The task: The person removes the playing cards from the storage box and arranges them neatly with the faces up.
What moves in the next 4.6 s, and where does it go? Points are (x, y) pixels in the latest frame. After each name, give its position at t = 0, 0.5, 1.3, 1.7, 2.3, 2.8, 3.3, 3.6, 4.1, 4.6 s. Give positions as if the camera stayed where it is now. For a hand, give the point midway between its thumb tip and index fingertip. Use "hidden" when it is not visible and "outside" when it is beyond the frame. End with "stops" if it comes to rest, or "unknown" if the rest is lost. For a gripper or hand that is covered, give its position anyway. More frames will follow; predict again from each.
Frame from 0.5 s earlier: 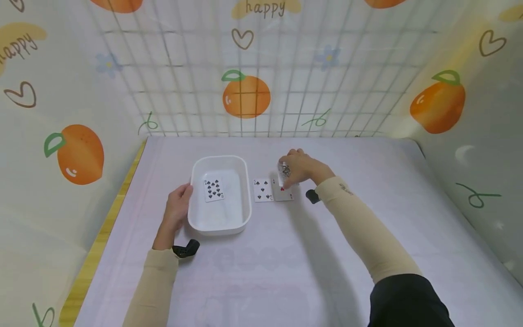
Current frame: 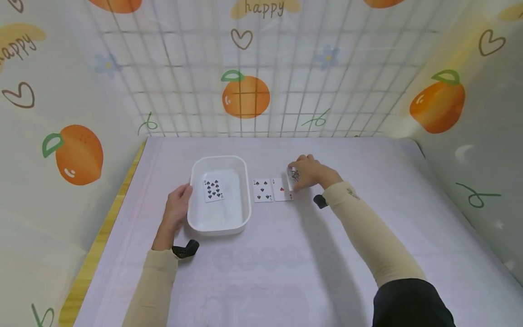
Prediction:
joker playing card: (295, 174) (300, 180) (300, 184) stops
right hand: (306, 178) (312, 183) (311, 187) (309, 185) (304, 177) (292, 168) (272, 165) (261, 166) (249, 166) (238, 167)

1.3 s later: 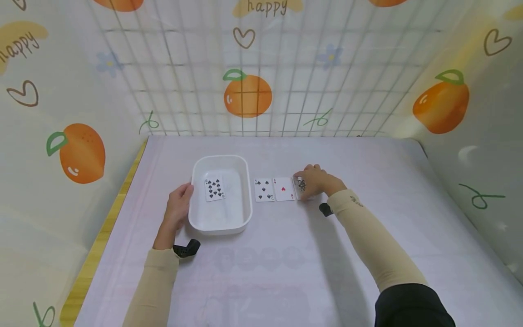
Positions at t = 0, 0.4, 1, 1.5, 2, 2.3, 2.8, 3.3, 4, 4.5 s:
right hand: (313, 187) (311, 185) (305, 177) (293, 168) (274, 165) (263, 166) (251, 165) (240, 166) (227, 172) (223, 177)

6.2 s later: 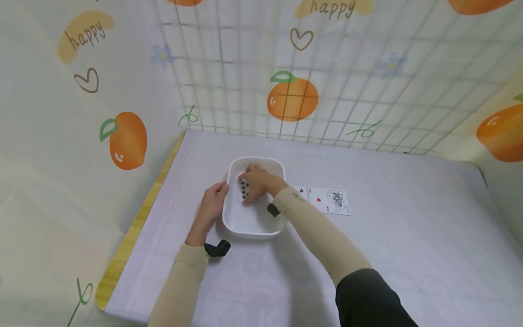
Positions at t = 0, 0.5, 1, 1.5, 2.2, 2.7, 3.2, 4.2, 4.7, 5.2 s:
ten of spades card: (246, 190) (247, 189) (249, 187) (251, 184) (264, 179) (280, 176) (296, 176) (308, 196) (307, 209) (304, 217)
right hand: (257, 189) (259, 188) (260, 186) (263, 184) (276, 180) (293, 177) (307, 179) (320, 198) (319, 209) (315, 217)

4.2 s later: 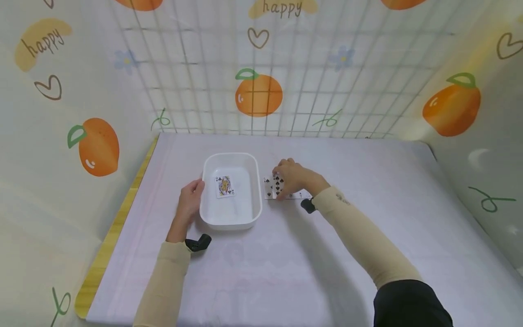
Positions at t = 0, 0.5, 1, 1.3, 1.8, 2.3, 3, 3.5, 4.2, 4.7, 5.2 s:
ten of spades card: (279, 184) (278, 196) (276, 204) (275, 208) (274, 213) stops
right hand: (291, 185) (290, 195) (287, 203) (285, 207) (284, 213) (284, 214) (289, 192) (276, 177) (250, 175) (241, 177) (233, 179)

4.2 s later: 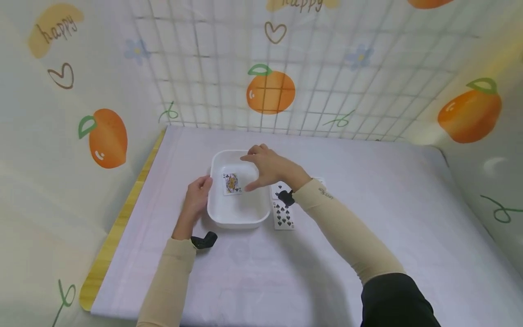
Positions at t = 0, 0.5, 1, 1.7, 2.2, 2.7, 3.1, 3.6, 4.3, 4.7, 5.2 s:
queen of spades card: (232, 183) (232, 183) (232, 183) (231, 184) (231, 183) (231, 183) (231, 183) (232, 178) (243, 172) (253, 171) (266, 171)
right hand: (260, 173) (250, 175) (242, 177) (241, 181) (243, 182) (243, 182) (242, 181) (244, 177) (256, 173) (266, 172) (279, 172)

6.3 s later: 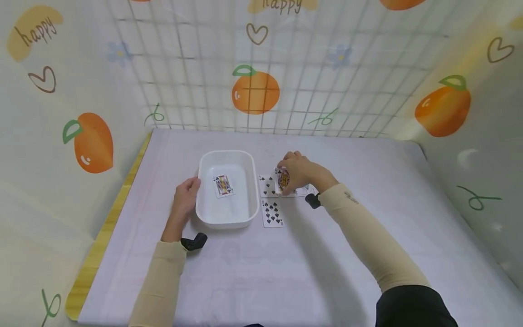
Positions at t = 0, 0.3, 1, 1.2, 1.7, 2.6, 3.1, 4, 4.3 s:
queen of spades card: (284, 180) (290, 185) (295, 201) (294, 206) (294, 211) stops
right hand: (295, 180) (302, 186) (306, 200) (305, 205) (304, 211) (299, 190) (283, 178) (249, 174) (241, 174)

